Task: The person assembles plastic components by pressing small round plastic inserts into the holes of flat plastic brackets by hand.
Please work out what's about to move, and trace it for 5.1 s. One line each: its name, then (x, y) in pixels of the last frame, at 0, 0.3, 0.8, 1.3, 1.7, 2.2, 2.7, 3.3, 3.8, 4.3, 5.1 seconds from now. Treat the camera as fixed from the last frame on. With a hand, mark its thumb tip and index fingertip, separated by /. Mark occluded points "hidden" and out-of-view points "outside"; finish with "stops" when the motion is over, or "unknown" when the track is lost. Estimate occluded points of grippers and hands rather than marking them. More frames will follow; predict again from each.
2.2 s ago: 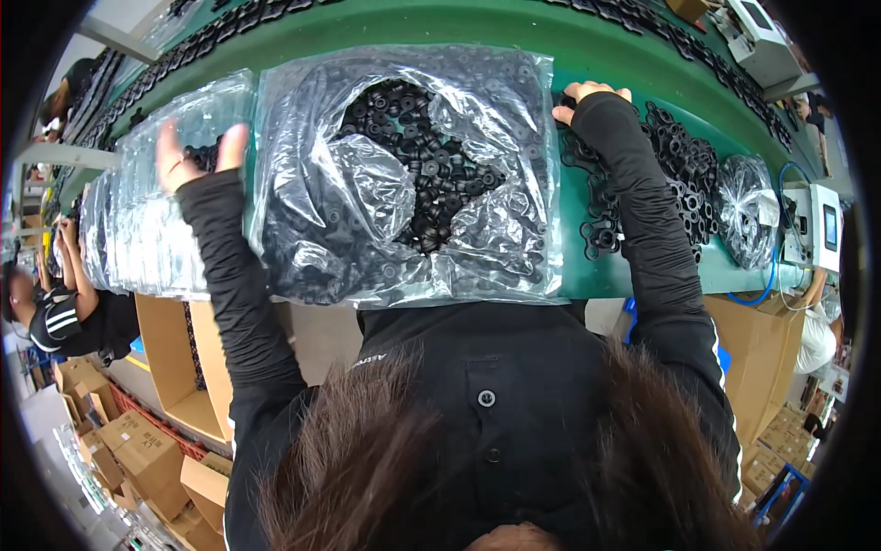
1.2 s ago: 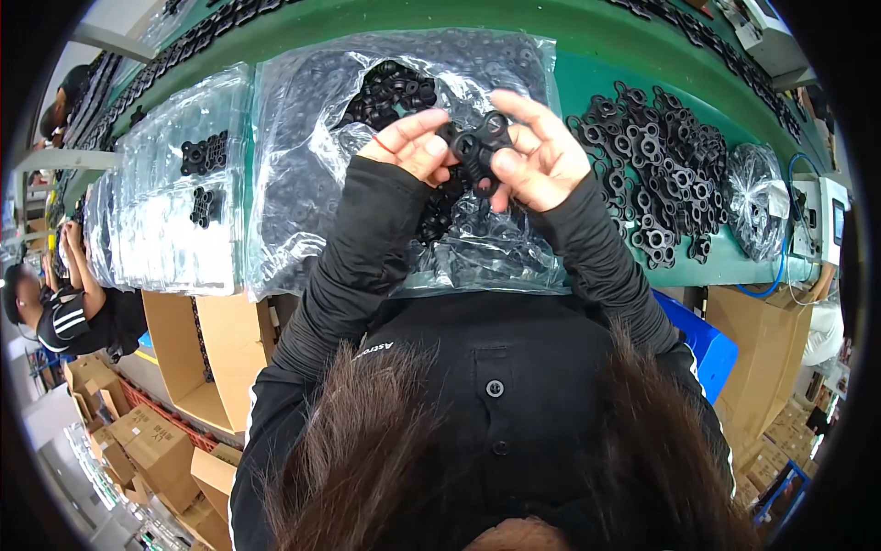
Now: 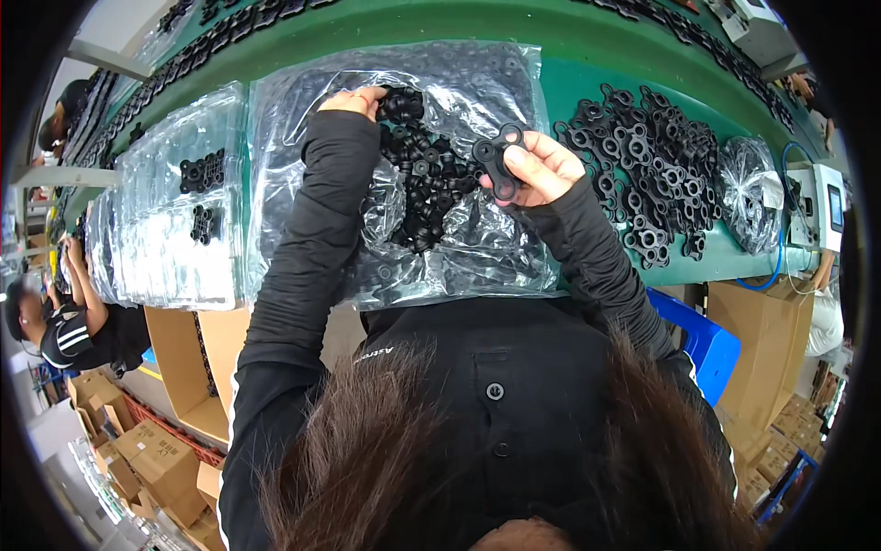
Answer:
black three-lobed plastic bracket: (498, 160) (499, 164) (481, 165) (482, 184) (468, 176) (482, 175) (467, 167) (467, 173) (470, 172) (442, 462) (485, 189)
small round black insert: hidden hidden (429, 136) (467, 179) (449, 176) (465, 168) hidden hidden hidden hidden hidden
small round black insert: hidden hidden hidden hidden hidden hidden (436, 147) (449, 170) (450, 164) hidden hidden
small round black insert: hidden hidden hidden hidden hidden hidden hidden hidden hidden (410, 119) (441, 161)
left hand: (379, 107)/(378, 93) (372, 121)/(374, 102) (419, 140)/(423, 119) (448, 181)/(452, 160) (437, 183)/(434, 162) (388, 143)/(388, 129) (423, 157)/(431, 143) (434, 178)/(434, 151) (363, 109)/(373, 93) (399, 135)/(402, 110) (429, 178)/(433, 148)
right hand: (508, 157)/(503, 141) (502, 164)/(496, 144) (499, 166)/(493, 131) (495, 187)/(481, 155) (473, 193)/(484, 159) (485, 183)/(494, 165) (476, 179)/(475, 154) (473, 191)/(471, 162) (472, 184)/(475, 160) (485, 448)/(467, 344) (499, 206)/(488, 169)

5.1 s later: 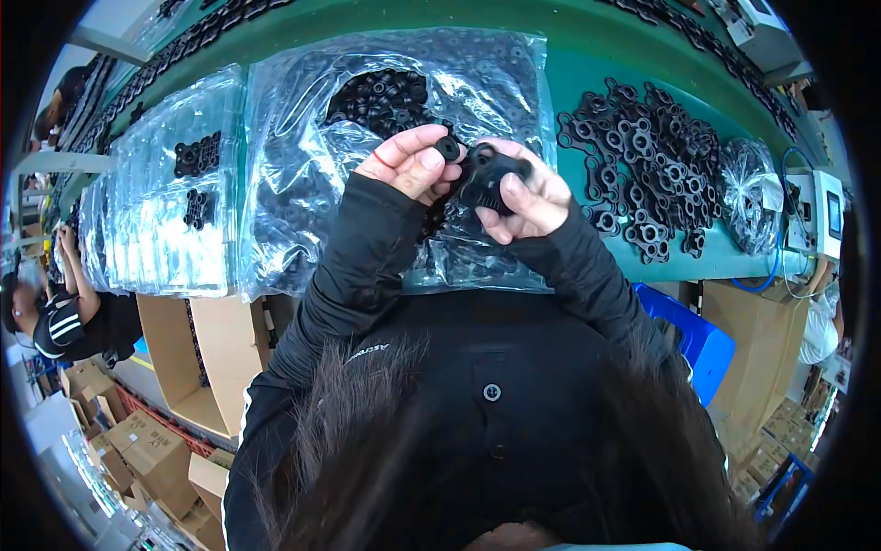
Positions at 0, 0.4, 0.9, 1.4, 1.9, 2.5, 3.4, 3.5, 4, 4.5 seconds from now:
black three-lobed plastic bracket: (490, 178) (480, 184) (474, 176) (479, 177) (482, 168) (423, 151) (199, 185) stops
black three-lobed plastic bracket: hidden hidden hidden hidden (579, 131) (579, 131) (580, 130) (581, 132) (556, 137) (483, 168)
small round black insert: (447, 147) (467, 168) (456, 169) (456, 168) (460, 164) hidden hidden hidden hidden hidden
small round black insert: hidden hidden hidden hidden hidden hidden hidden hidden (439, 137) (469, 159)
left hand: (434, 163)/(439, 134) (448, 177)/(447, 154) (442, 180)/(435, 153) (449, 177)/(428, 136) (439, 167)/(442, 138) (379, 157)/(382, 136) (361, 106)/(375, 81) (363, 113)/(369, 83) (427, 147)/(432, 120) (444, 168)/(443, 144)
right hand: (506, 194)/(494, 158) (494, 178)/(477, 153) (481, 189)/(481, 150) (475, 192)/(487, 147) (479, 190)/(488, 145) (489, 170)/(500, 127) (585, 145)/(596, 123) (582, 146)/(597, 126) (559, 137)/(556, 113) (493, 172)/(483, 143)

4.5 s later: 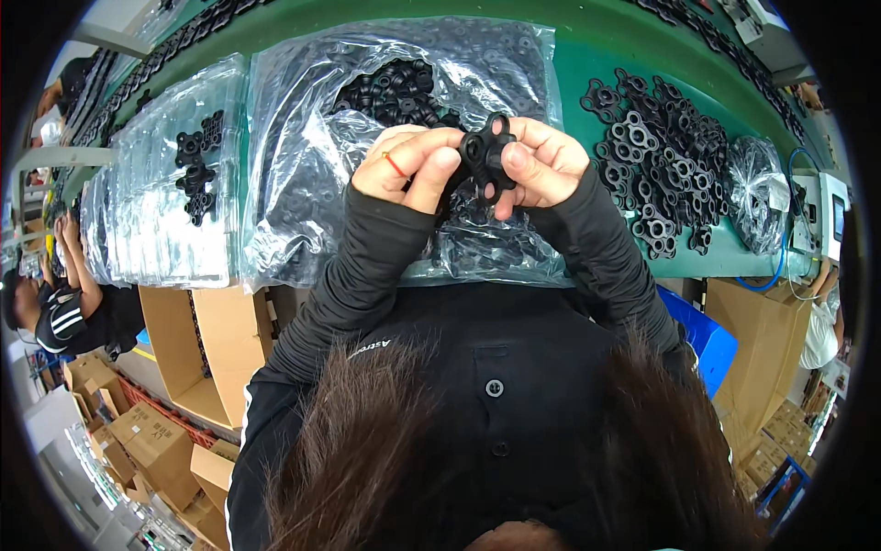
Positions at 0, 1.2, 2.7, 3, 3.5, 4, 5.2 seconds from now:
black three-lobed plastic bracket: (486, 156) (536, 130) (509, 151) (522, 133) (487, 147) (489, 151) (505, 148)
small round black insert: (471, 147) (507, 128) (487, 141) hidden hidden hidden hidden
small round black insert: hidden hidden hidden hidden (455, 121) (472, 138) (497, 128)
left hand: (445, 157)/(445, 132) (413, 94)/(415, 79) (385, 81)/(385, 81) (415, 97)/(414, 81) (445, 133)/(449, 106) (462, 151)/(465, 123) (384, 90)/(388, 71)
right hand: (496, 160)/(485, 132) (529, 131)/(518, 118) (502, 155)/(511, 136) (513, 151)/(517, 135) (498, 151)/(493, 129) (503, 159)/(495, 136) (497, 162)/(506, 130)

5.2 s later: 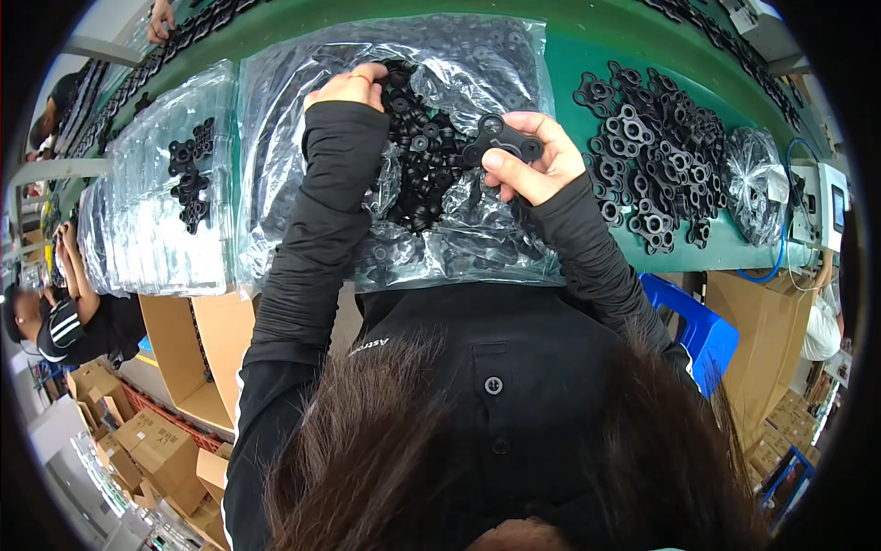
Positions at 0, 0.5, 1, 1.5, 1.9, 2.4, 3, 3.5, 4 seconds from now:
black three-lobed plastic bracket: (498, 147) (481, 147) (484, 153) (448, 145) (320, 142) (184, 161) stops
black three-lobed plastic bracket: (593, 92) (593, 92) (593, 92) (593, 92) (587, 89) (609, 97) (458, 147) (465, 201) (439, 273)
small round black insert: (491, 127) (515, 132) (511, 133) hidden hidden hidden hidden hidden hidden
small round black insert: hidden (454, 119) (474, 143) hidden hidden hidden hidden hidden hidden
small round black insert: hidden hidden hidden hidden hidden hidden (431, 118) (457, 171) (441, 234)
left hand: (376, 90)/(379, 70) (437, 129)/(449, 113) (460, 152)/(463, 133) (401, 135)/(402, 117) (182, 134)/(165, 124) (396, 92)/(394, 73) (419, 133)/(426, 114) (439, 192)/(440, 169) (426, 245)/(414, 216)
right hand: (491, 161)/(501, 128) (489, 159)/(490, 111) (497, 168)/(487, 124) (468, 166)/(472, 112) (588, 93)/(582, 73) (625, 64)/(567, 83) (485, 151)/(474, 116) (493, 191)/(477, 155) (468, 258)/(474, 207)

